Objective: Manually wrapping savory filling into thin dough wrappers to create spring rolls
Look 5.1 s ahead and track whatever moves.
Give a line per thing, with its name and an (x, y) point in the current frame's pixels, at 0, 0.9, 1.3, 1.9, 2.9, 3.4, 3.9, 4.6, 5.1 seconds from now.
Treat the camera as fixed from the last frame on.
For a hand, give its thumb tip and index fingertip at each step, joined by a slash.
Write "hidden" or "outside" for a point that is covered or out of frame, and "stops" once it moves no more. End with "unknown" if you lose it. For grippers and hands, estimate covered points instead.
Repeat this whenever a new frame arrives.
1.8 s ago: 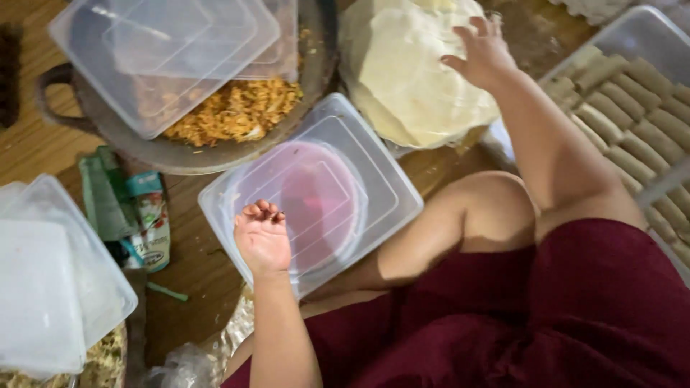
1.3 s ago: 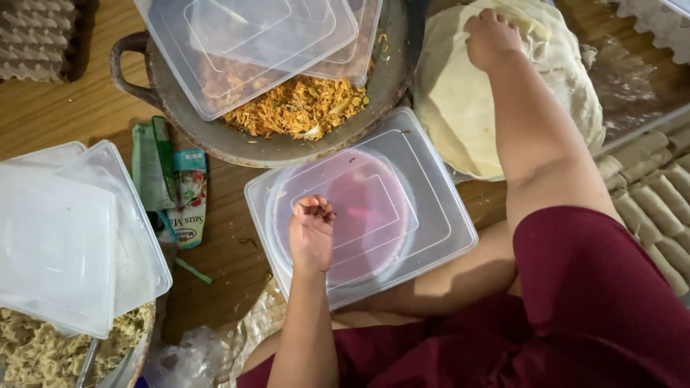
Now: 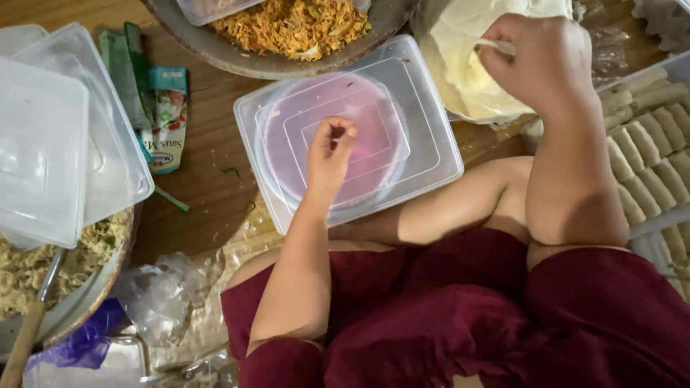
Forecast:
thin dough wrapper: (485, 59) (384, 159) (386, 176) (356, 128) (362, 136) stops
portion of orange shredded filling: hidden hidden hidden hidden hidden (353, 96) (369, 149) (364, 148) (361, 150)
left hand: (356, 135)/(353, 127) (361, 171)/(349, 168) (347, 162)/(347, 164) (335, 175)/(336, 171) (319, 153)/(302, 126) (319, 149)/(306, 132) (367, 160)/(361, 148) (368, 157)/(351, 143) (370, 166)/(365, 145)
right hand: (484, 50)/(494, 40) (395, 149)/(392, 137) (405, 147)/(397, 143) (391, 166)/(391, 168) (305, 22)/(308, 22) (366, 106)/(345, 92) (378, 159)/(372, 140) (378, 48)/(371, 47) unknown

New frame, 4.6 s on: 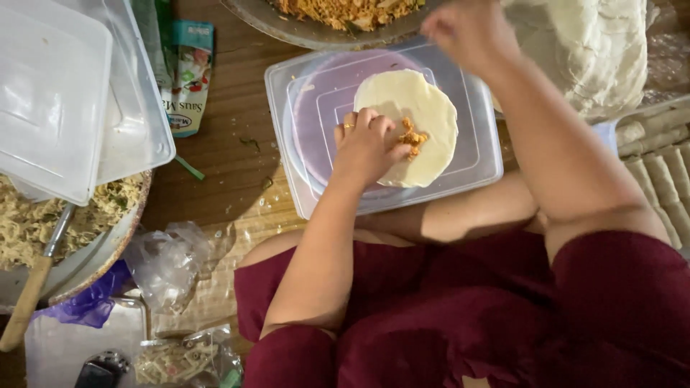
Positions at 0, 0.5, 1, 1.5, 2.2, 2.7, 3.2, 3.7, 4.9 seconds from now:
thin dough wrapper: (408, 126) (408, 126) (408, 126) (408, 126) (408, 126) (408, 126) (408, 126) (387, 120) (389, 114)
portion of orange shredded filling: (410, 138) (405, 140) (407, 148) (407, 148) (407, 148) (407, 148) (395, 152) (393, 146) hidden
pinch of filling with green leaf: hidden hidden (408, 11) (410, 117) (389, 126) hidden hidden hidden hidden
left hand: (407, 149)/(390, 131) (406, 157)/(404, 135) (385, 129)/(379, 117) (403, 132)/(402, 133) (381, 135)/(379, 135) (380, 148)/(381, 144) (377, 160)/(374, 151) (388, 171)/(381, 168) (351, 156)/(354, 153)

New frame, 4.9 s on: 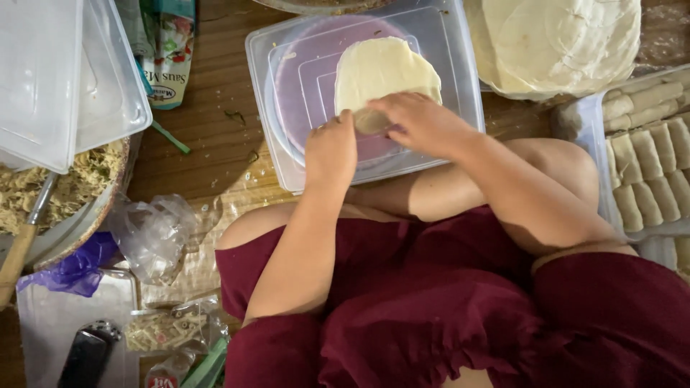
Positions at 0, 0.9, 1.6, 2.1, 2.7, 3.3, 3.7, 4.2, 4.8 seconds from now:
thin dough wrapper: (386, 84) (380, 83) (385, 81) (392, 74) (397, 62) (405, 54) (412, 58) (431, 42) (413, 71)
left hand: (345, 128)/(347, 125) (368, 120)/(363, 107) (389, 141)/(392, 110) (381, 125)/(379, 104) (375, 93)/(373, 83) (381, 87)/(380, 67) (382, 68)/(376, 60) (380, 88)/(393, 42) (335, 71)/(397, 61)
right hand: (393, 131)/(371, 103) (403, 114)/(401, 112) (398, 63)/(400, 63) (406, 127)/(397, 102) (416, 80)/(409, 73) (415, 83)/(407, 61) (424, 59)/(419, 54) (431, 57)/(426, 24) (395, 122)/(398, 52)

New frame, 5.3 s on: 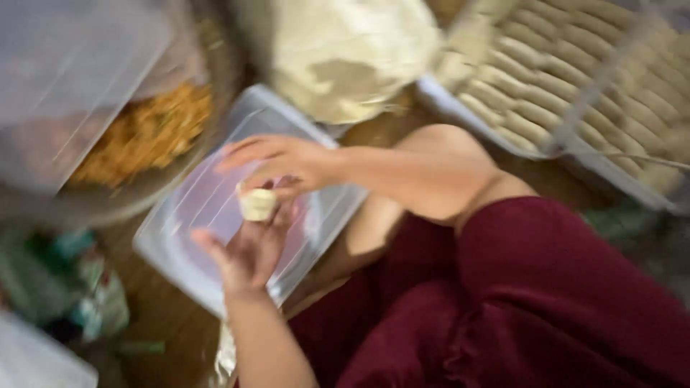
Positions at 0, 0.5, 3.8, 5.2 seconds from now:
left hand: (193, 238)/(271, 184) (250, 201)/(258, 185) (190, 216)/(184, 211) (240, 226)/(231, 214)
right hand: (264, 202)/(244, 192) (517, 22)/(538, 25) outside (254, 186)/(252, 178)

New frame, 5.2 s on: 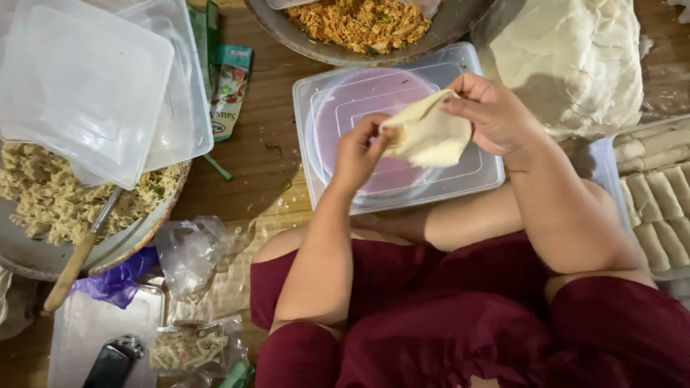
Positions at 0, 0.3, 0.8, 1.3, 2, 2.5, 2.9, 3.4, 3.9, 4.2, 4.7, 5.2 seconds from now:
thin dough wrapper: (429, 131) (396, 145) (413, 114) (401, 119) (407, 126) stops
portion of orange shredded filling: hidden hidden hidden hidden hidden hidden hidden hidden hidden (393, 13) (384, 23) (406, 111)
left hand: (391, 136)/(392, 121) (376, 132)/(382, 138) (380, 130)/(383, 122) (404, 183)/(392, 171) (380, 113)/(373, 100) (383, 120)/(377, 109) (383, 120)/(379, 110) (382, 125)/(377, 115) (382, 125)/(374, 113) (381, 125)/(373, 114) (379, 122)/(374, 112) (390, 130)/(388, 129)
right hand: (446, 106)/(447, 100) (436, 138)/(430, 126) (440, 104)/(438, 96) (438, 146)/(446, 148) (408, 10)/outside (416, 25)/(405, 10) (420, 27)/(418, 7) (395, 33)/(401, 22) (396, 33)/(406, 19) (394, 18)/(390, 20) (385, 26)/(383, 25) (406, 117)/(401, 115)

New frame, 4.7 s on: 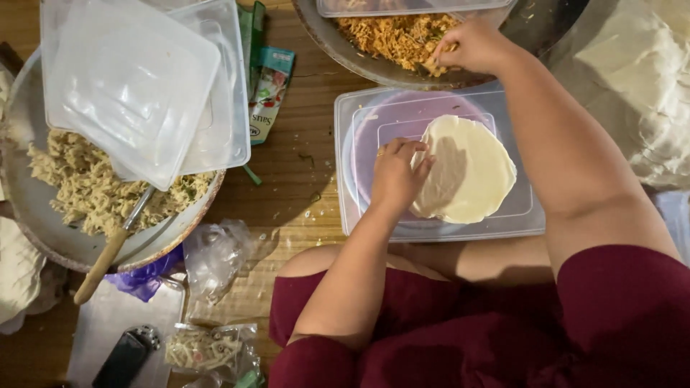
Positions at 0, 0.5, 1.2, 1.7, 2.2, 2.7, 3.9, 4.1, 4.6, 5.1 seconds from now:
portion of orange shredded filling: (443, 56) (455, 149) (454, 168) (448, 181) (444, 182) (451, 182) stops
pinch of orange shredded filling: hidden hidden hidden hidden hidden hidden hidden (371, 44) (366, 55) (450, 130)
left hand: (428, 161)/(424, 149) (437, 169)/(435, 168) (442, 179)/(437, 178) (415, 188)/(420, 176) (436, 195)/(437, 186) (447, 194)/(441, 176) (428, 161)/(423, 149) (426, 158)/(419, 147) (425, 156)/(415, 147) (420, 169)/(419, 164)
right hand: (443, 59)/(442, 58) (456, 158)/(451, 155) (456, 180)/(449, 174) (476, 184)/(458, 173) (464, 186)/(465, 181) (466, 200)/(464, 177) (423, 37)/(422, 48) (375, 42)/(368, 43) (371, 57)/(363, 55) (462, 124)/(450, 123)

